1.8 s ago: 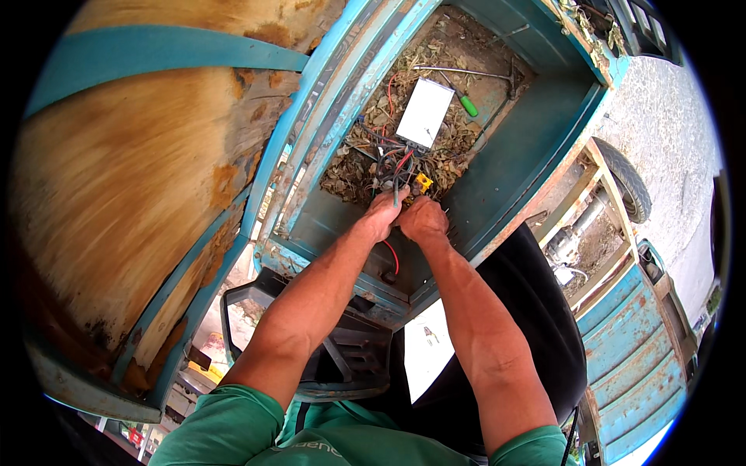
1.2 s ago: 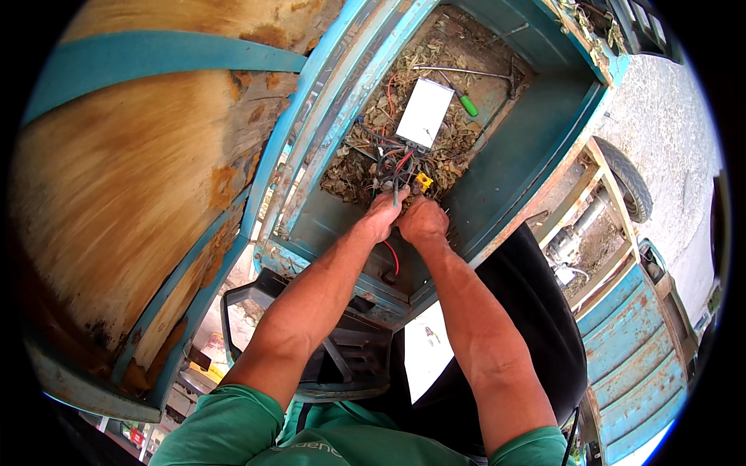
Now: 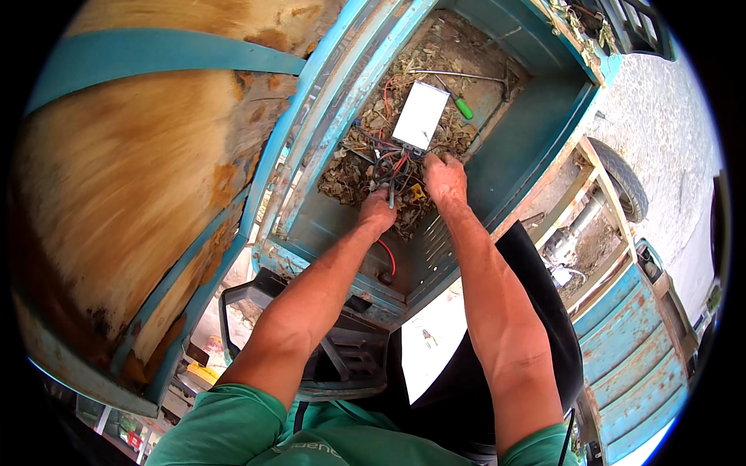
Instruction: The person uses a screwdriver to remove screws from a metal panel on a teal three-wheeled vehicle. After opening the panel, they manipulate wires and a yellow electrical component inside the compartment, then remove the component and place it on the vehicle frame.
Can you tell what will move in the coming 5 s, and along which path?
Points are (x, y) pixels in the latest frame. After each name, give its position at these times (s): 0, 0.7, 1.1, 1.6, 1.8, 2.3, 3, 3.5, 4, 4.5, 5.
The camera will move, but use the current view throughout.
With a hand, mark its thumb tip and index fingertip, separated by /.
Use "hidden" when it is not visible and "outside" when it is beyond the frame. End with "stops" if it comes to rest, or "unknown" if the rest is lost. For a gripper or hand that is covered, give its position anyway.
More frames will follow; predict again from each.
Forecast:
yellow terminal block: (416, 192) (400, 207) (401, 204) (393, 200) (396, 199) (399, 199) (400, 198) (402, 199) (406, 197) (408, 194) (412, 195)
left hand: (396, 200)/(392, 195) (394, 206)/(395, 198) (394, 205)/(394, 199) (386, 201)/(380, 198) (385, 199)/(379, 197) (378, 204)/(377, 201) (381, 193)/(383, 195) (384, 192)/(388, 192) (369, 180)/(368, 174) (396, 211)/(396, 210) (409, 208)/(410, 208)
right hand: (427, 160)/(430, 166) (425, 179)/(434, 182) (417, 192)/(428, 189) (414, 201)/(421, 195) (415, 202)/(419, 201) (422, 200)/(426, 201) (419, 197)/(422, 197) (424, 205)/(426, 198) (430, 204)/(428, 198) (432, 200)/(431, 194) (433, 199)/(434, 193)

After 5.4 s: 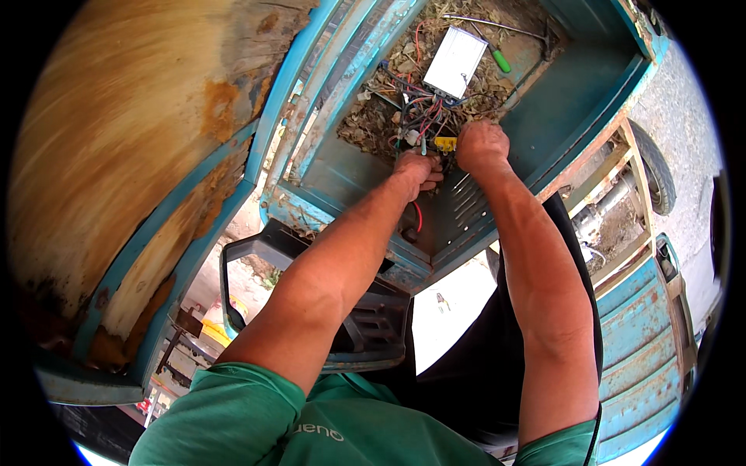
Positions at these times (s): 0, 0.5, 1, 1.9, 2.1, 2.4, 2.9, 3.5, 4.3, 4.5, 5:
yellow terminal block: (446, 144) (445, 143) (442, 142) (439, 140) (441, 141) (439, 146) (442, 146) (441, 140) (459, 146) (438, 162) (284, 347)
left hand: (437, 158)/(438, 157) (434, 156)/(436, 155) (432, 154)/(430, 153) (431, 148)/(428, 150) (431, 149)/(425, 148) (435, 151)/(424, 147) (433, 153)/(423, 145) (430, 145)/(423, 140) (423, 152)/(415, 149) (409, 136)/(410, 131) (446, 78)/(418, 49)
right hand: (468, 139)/(472, 134) (464, 138)/(469, 133) (461, 141)/(466, 140) (459, 139)/(467, 135) (460, 141)/(467, 137) (457, 144)/(462, 138) (458, 144)/(464, 141) (456, 147)/(464, 143) (477, 147)/(492, 147) (474, 187)/(492, 197) (431, 421)/(453, 367)

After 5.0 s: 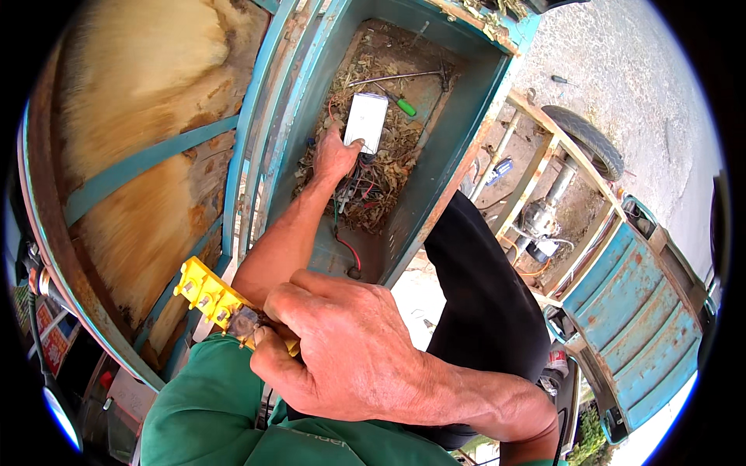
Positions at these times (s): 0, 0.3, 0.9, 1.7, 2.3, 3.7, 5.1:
yellow terminal block: (221, 303) (245, 240) (176, 285) (174, 332) (194, 317) (469, 186) (459, 150)
silver controller box: (366, 122) (366, 121) (336, 149) (384, 301) (382, 257) (318, 218) (314, 224)
bundle of colored wires: (353, 184) (360, 181) (339, 213) (354, 209) (352, 211) (337, 213) (339, 216)
left hand: (360, 142)/(336, 122) (381, 153)/(340, 124) (325, 169)/(341, 164) (357, 312)/(377, 261) (379, 292)/(360, 236) (328, 242)/(320, 222) (329, 247)/(318, 226)
right hand: (273, 337)/(295, 324) (295, 307)/(315, 293) (232, 328)/(262, 320) (225, 357)/(250, 345) (214, 358)/(249, 347) (462, 194)/(459, 204) (463, 180)/(462, 174)

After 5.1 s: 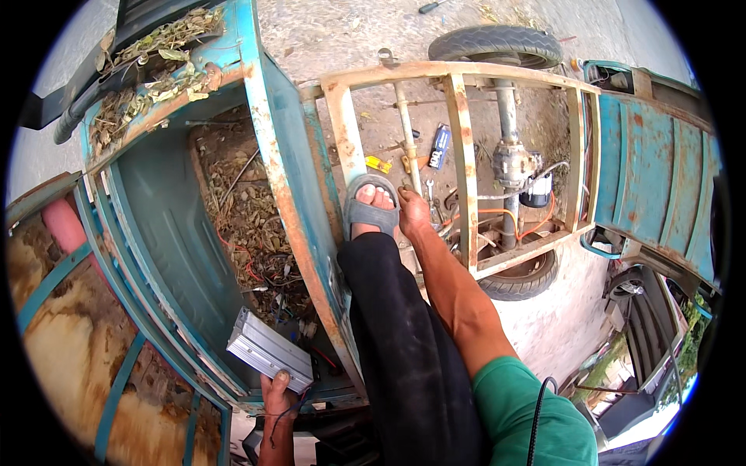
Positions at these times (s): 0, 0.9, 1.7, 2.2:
silver controller box: (270, 351) (266, 355) (227, 187) (233, 198)
bundle of colored wires: (291, 326) (285, 321) (257, 252) (277, 272)
left hand: (282, 375)/(276, 350) (258, 376)/(271, 352) (220, 231)/(231, 219) (318, 297)/(317, 292)
right hand: (401, 191)/(399, 184) (282, 289)/(266, 274) (202, 245)/(201, 209) (283, 263)/(289, 258)

